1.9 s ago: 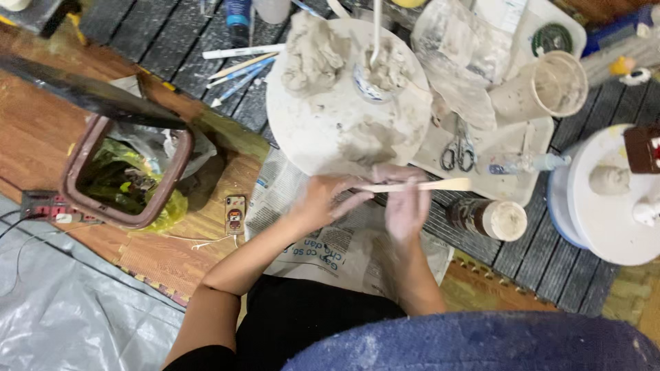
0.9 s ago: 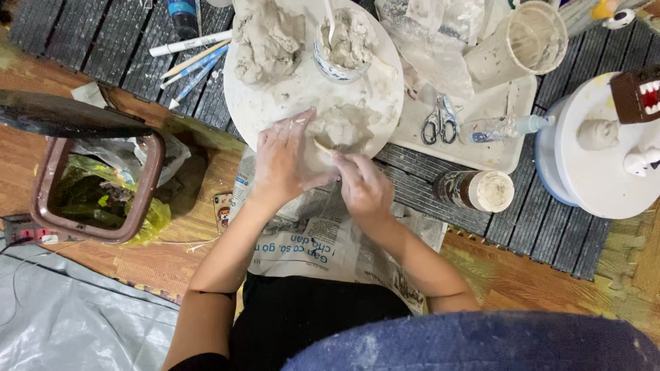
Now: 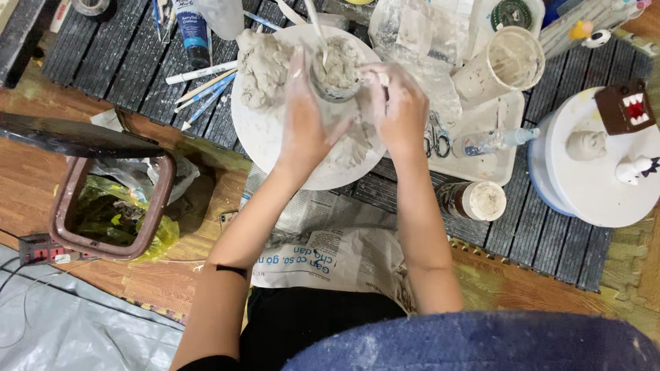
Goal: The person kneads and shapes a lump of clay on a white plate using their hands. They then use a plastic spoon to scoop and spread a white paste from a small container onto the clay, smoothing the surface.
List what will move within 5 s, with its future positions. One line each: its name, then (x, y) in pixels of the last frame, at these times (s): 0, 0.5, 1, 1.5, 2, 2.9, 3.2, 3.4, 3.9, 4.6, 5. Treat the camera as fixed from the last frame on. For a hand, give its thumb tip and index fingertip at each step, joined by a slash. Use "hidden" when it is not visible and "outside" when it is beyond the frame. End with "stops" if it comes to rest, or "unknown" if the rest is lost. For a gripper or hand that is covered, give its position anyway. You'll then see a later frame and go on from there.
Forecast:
wooden sculpting tool with yellowish tip: (391, 127) (403, 107) stops
pale flat sculpting spatula: (381, 77) (398, 80) (390, 98) (429, 97) (392, 81) (361, 97) (362, 107) (372, 127) (368, 100) (392, 125) (364, 98)
left hand: (354, 112)/(303, 53) (353, 111)/(312, 38) (358, 105)/(304, 31) (356, 109)/(315, 37) (356, 110)/(317, 38) (359, 114)/(308, 43) stops
right hand: (372, 72)/(368, 65) (405, 93)/(399, 80) (414, 106)/(401, 107) (452, 107)/(440, 102) (425, 87)/(411, 83) (380, 123)/(378, 113) (379, 139)/(376, 131) (393, 158)/(390, 151) (384, 125)/(384, 111) (403, 138)/(402, 134) (378, 128)/(380, 121)

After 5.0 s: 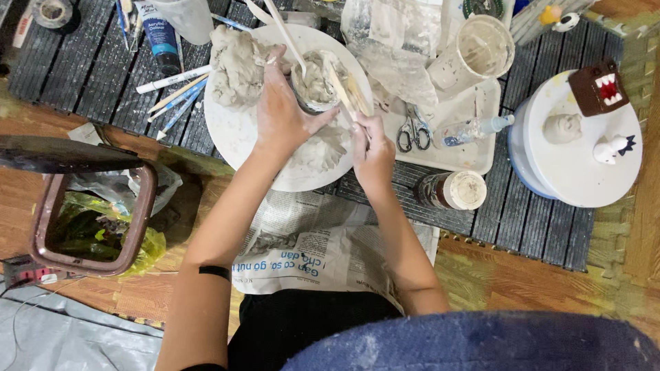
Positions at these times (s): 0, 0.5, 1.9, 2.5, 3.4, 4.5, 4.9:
pale flat sculpting spatula: (343, 97) (371, 123) (352, 188) (349, 178) (347, 171) (366, 152) (342, 146)
small flattened lump of clay: (320, 150) (320, 150) (320, 150) (320, 150) (320, 150) (349, 136) (307, 135)
left hand: (338, 109)/(280, 50) (336, 113)/(278, 50) (305, 198)/(300, 186) (307, 194)/(306, 189) (318, 185)/(315, 188) (342, 169)/(334, 126) (301, 148)/(294, 129)
right hand: (357, 126)/(359, 119) (382, 146)/(385, 135) (376, 203)/(372, 203) (368, 199)/(357, 182) (352, 183)/(349, 177) (370, 162)/(377, 164) (350, 157)/(356, 152)

